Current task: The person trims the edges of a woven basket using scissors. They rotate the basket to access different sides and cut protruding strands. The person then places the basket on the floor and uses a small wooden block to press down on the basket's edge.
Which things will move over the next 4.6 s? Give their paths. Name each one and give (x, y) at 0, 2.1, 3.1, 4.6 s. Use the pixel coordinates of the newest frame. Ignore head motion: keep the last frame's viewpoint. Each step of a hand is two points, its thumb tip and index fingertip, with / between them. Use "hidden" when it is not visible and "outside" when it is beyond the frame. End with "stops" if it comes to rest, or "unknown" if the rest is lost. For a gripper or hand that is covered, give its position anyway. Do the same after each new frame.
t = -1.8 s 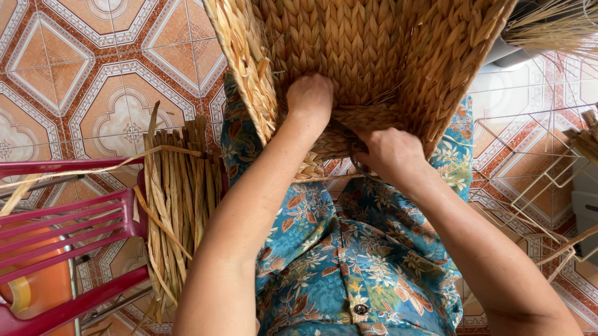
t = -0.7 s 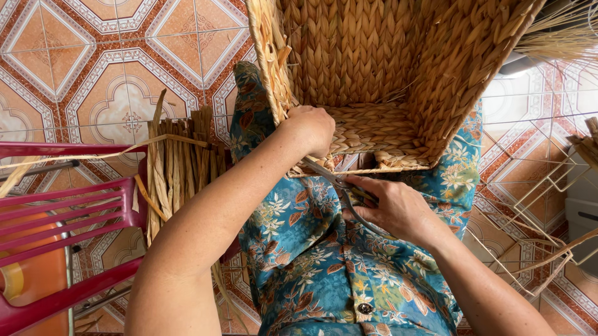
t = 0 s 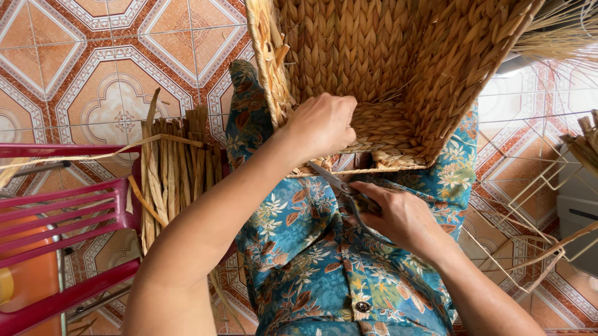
metal scissors with dark handles: (348, 191) (391, 177) (356, 171) (297, 158)
right hand: (358, 218)/(353, 181) (398, 208)/(396, 169) (363, 196)/(361, 159) (308, 175)/(299, 149)

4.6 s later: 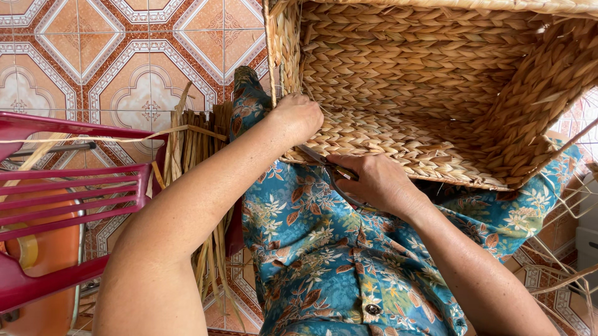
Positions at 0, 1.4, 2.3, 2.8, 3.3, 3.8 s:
metal scissors with dark handles: (329, 165) (341, 161) (364, 159) (339, 162) (390, 136) (375, 128)
left hand: (306, 126)/(303, 123) (313, 107)/(313, 109) (310, 120)/(309, 124) (313, 111)/(311, 113) (338, 106)/(338, 109) (335, 107)/(333, 112)
right hand: (339, 183)/(332, 157) (346, 178)/(339, 148) (365, 181)/(360, 145) (345, 181)/(338, 150) (392, 157)/(392, 125) (375, 146)/(372, 121)

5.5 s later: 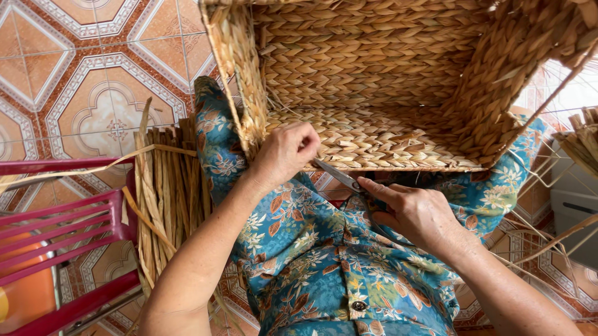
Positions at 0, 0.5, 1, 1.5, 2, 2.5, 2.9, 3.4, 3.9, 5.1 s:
woven rectangular basket: (376, 75) (377, 79) (376, 78) (376, 80) (374, 77) (373, 78) (376, 80) (368, 77) (364, 76) (360, 77)
metal scissors with dark handles: (359, 188) (409, 173) (405, 168) (398, 176) (393, 180) (388, 182) (382, 180) (446, 197) (452, 183) (448, 193)
left hand: (315, 137)/(310, 141) (351, 142)/(345, 143) (366, 142)/(359, 139) (357, 110)/(353, 115) (331, 155)/(329, 153) (328, 155)/(324, 156) (331, 158)/(325, 157) (344, 158)/(341, 154) (390, 155)/(391, 152) (383, 128)/(381, 125)
right hand: (372, 220)/(361, 177) (417, 211)/(417, 160) (412, 200)/(406, 156) (412, 201)/(400, 166) (406, 212)/(395, 170) (400, 209)/(383, 172) (398, 203)/(377, 168) (453, 227)/(448, 184) (452, 215)/(459, 177) (456, 224)/(449, 181)

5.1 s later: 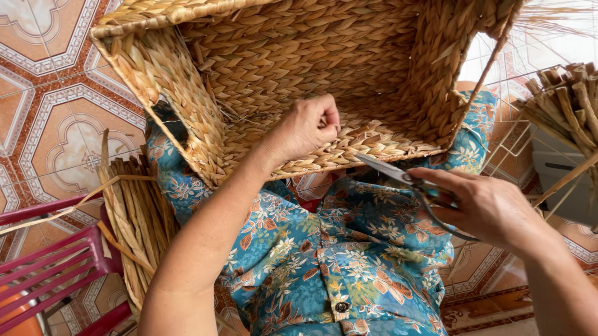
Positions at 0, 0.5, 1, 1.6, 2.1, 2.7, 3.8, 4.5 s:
metal scissors with dark handles: (411, 181) (424, 177) (424, 173) (399, 164) (403, 176) (410, 164) (390, 153) (435, 163)
left hand: (337, 126)/(335, 124) (364, 152)/(361, 149) (362, 131)/(358, 128) (360, 133)/(352, 131) (345, 111)/(343, 109) (373, 137)/(366, 135) (352, 129)/(351, 126) (376, 132)/(375, 125)
right hand: (422, 211)/(410, 169) (432, 213)/(425, 166) (433, 212)/(430, 165) (409, 204)/(405, 154) (416, 203)/(408, 165) (419, 201)/(416, 155) (400, 187)/(396, 141) (438, 199)/(445, 154)

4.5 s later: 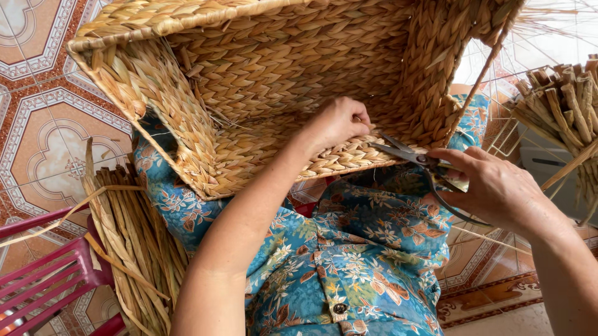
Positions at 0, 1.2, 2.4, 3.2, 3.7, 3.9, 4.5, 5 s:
woven rectangular basket: (295, 84) (296, 83) (300, 81) (299, 80) (303, 78) (306, 78) (305, 78) (295, 83)
metal scissors with dark handles: (423, 161) (399, 151) (359, 128) (364, 121) (339, 129) (325, 128) (366, 127) (415, 150)
left hand: (366, 133)/(365, 125) (326, 110)/(327, 103) (302, 111)/(302, 109) (274, 83)/(271, 83) (285, 112)/(281, 115) (278, 109)/(274, 111) (284, 103)/(287, 99) (317, 108)/(316, 104)
right hand: (428, 197)/(433, 152) (404, 189)/(406, 140) (370, 154)/(363, 115) (366, 144)/(366, 109) (344, 156)/(339, 118) (328, 154)/(322, 119) (365, 152)/(366, 116) (422, 189)/(426, 141)

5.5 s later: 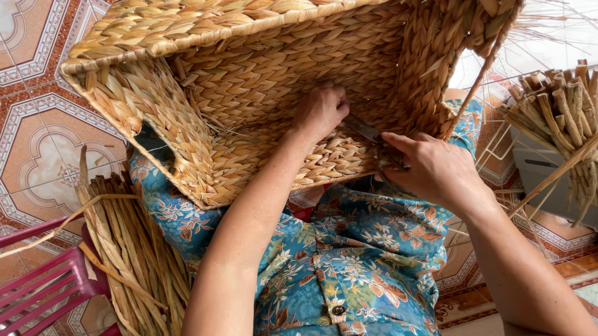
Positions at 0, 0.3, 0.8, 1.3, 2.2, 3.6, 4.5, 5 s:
woven rectangular basket: (292, 89) (290, 89) (292, 84) (292, 84) (287, 85) (282, 88) (279, 86) (283, 83)
metal scissors with dark handles: (379, 140) (368, 135) (400, 139) (396, 130) (419, 155) (456, 170) (459, 200) (454, 194)
left hand: (345, 109)/(341, 108) (344, 110)/(341, 109) (358, 97)/(355, 95) (364, 95)/(362, 108) (353, 123)/(353, 118) (314, 141)/(313, 143) (404, 150)/(397, 152) (406, 151)/(399, 150)
right hand: (382, 176)/(386, 132) (371, 161)/(372, 128) (401, 182)/(406, 133) (387, 158)/(409, 128) (421, 189)/(427, 144) (461, 204)/(465, 167) (462, 234)/(469, 194) (459, 229)/(464, 187)

